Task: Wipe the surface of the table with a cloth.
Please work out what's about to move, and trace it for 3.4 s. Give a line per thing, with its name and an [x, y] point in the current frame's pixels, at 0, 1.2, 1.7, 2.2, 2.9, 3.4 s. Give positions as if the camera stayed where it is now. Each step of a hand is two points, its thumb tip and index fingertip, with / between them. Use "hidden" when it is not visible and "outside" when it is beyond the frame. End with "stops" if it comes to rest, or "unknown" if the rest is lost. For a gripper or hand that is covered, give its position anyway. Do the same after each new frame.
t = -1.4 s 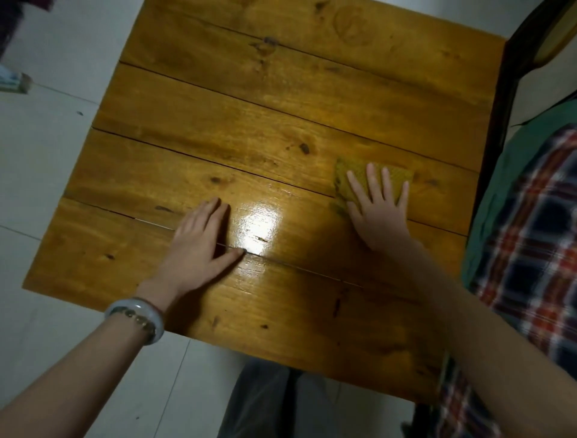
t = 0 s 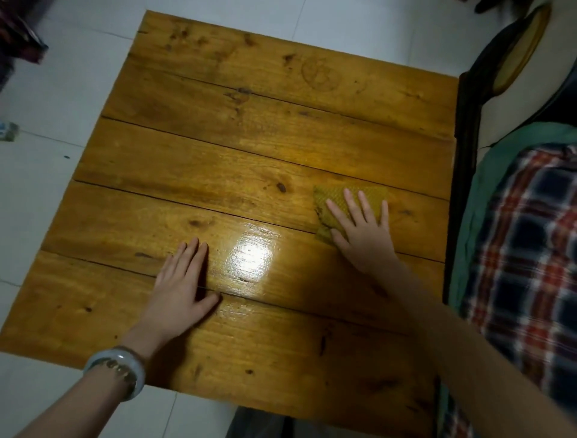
yellow mesh cloth: [349, 210] [313, 300] [341, 252] [405, 148] [421, 102] [423, 94]
left hand: [221, 290]/[204, 239] [283, 271]/[282, 260] [317, 224]/[318, 217] [378, 119]/[380, 114] [402, 63]/[394, 52] [408, 106]/[411, 76]
right hand: [332, 231]/[331, 200] [348, 273]/[347, 265] [388, 229]/[384, 225] [453, 125]/[447, 122] [464, 76]/[460, 74] [428, 109]/[431, 87]

